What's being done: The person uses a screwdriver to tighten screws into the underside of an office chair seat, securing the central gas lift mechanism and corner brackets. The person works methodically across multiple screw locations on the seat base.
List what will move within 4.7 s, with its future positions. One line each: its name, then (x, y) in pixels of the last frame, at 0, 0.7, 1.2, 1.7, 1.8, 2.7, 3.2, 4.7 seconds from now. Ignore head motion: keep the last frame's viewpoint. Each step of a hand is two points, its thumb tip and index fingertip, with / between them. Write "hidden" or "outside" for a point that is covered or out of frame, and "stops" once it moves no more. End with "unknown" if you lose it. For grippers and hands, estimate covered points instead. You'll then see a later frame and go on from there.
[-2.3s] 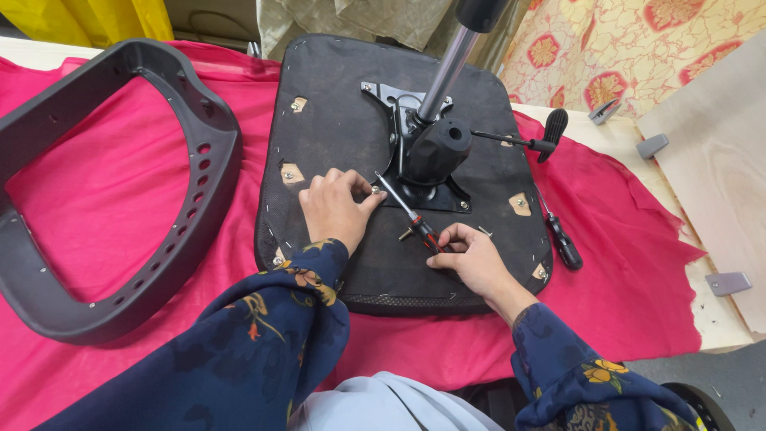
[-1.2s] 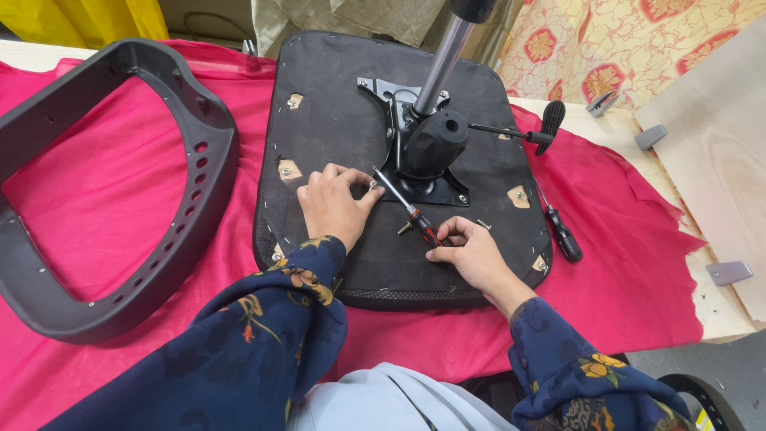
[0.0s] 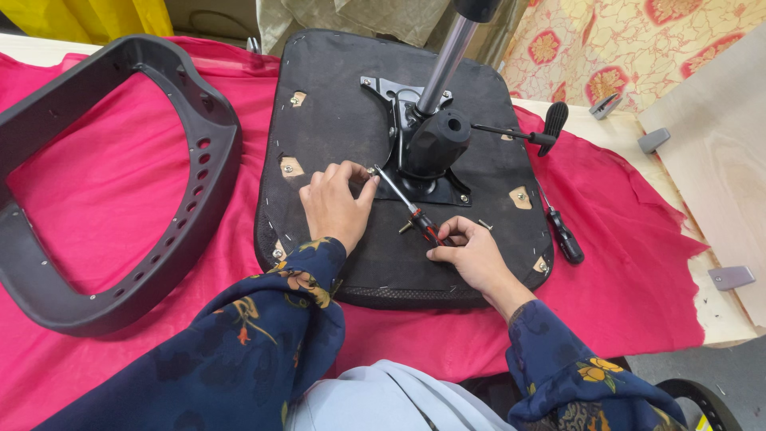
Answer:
red and black screwdriver: (420, 218) (434, 217) (435, 215) (435, 213) (435, 214) (371, 172) (310, 128) (285, 110)
metal screw: (371, 172) (379, 196) (413, 226) (405, 239) stops
metal screw: (288, 169) (288, 169) (288, 169) (288, 169) (288, 169) (288, 169) (279, 164) (275, 160)
left hand: (374, 179)/(364, 181) (384, 206)/(385, 193) (424, 236)/(416, 218) (428, 231)/(411, 214) (402, 202)/(396, 199) (302, 181)/(277, 164) (289, 168)/(275, 161) (283, 169)/(279, 162)
right hand: (431, 254)/(442, 240) (445, 250)/(438, 214) (447, 251)/(434, 220) (447, 249)/(434, 220) (446, 247)/(434, 218) (390, 186)/(395, 154) (317, 129)/(322, 101) (287, 101)/(271, 66)

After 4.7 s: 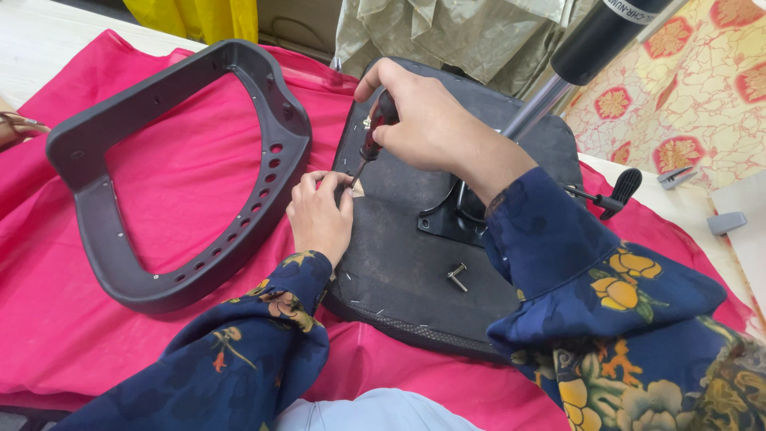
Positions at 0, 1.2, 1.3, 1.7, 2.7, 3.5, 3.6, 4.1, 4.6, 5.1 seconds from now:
red and black screwdriver: (372, 141) (372, 142) (369, 143) (363, 146) (368, 152) (363, 154) (363, 154) (367, 150) (364, 152) (356, 151)
left hand: (351, 191)/(348, 184) (367, 208)/(339, 178) (367, 209)/(338, 178) (367, 211)/(337, 177) (368, 211)/(324, 174) (368, 212)/(325, 174) (367, 212)/(324, 174) (365, 211)/(336, 181) stops
right hand: (376, 134)/(368, 100) (362, 113)/(386, 96) (361, 124)/(368, 102) (346, 111)/(373, 97) (357, 116)/(378, 86) (364, 146)/(349, 103) (359, 141)/(362, 97) (368, 130)/(363, 95) (368, 145)/(353, 103) (350, 138)/(337, 97)

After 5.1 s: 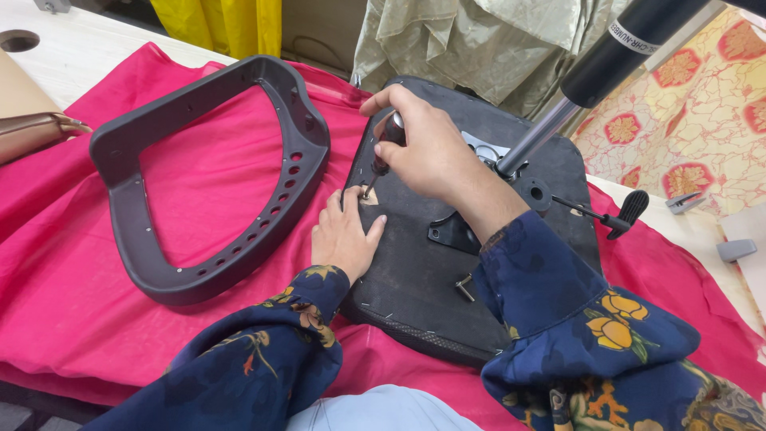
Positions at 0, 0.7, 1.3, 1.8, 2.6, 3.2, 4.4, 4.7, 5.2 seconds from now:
right hand: (377, 148)/(367, 110) (376, 142)/(376, 99) (377, 135)/(393, 104) (371, 147)/(382, 106) (382, 147)/(381, 107) (383, 149)/(374, 108) (380, 149)/(386, 106) (372, 125)/(395, 104) (375, 144)/(392, 107)

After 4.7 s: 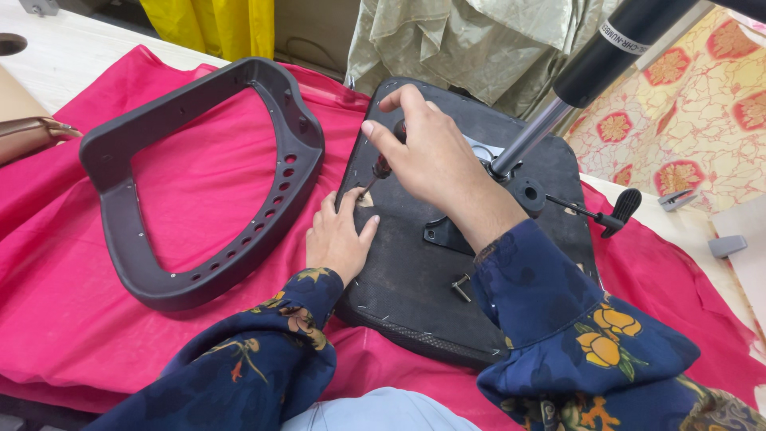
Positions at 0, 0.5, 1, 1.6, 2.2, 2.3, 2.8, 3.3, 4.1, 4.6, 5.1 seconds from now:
right hand: (367, 127)/(389, 105) (370, 146)/(387, 108) (377, 146)/(389, 110) (371, 138)/(389, 105) (382, 130)/(400, 107) (385, 137)/(393, 114) (394, 133)/(404, 112) (387, 131)/(398, 114) (396, 159)/(394, 122) (400, 153)/(394, 122) (401, 150)/(400, 122)

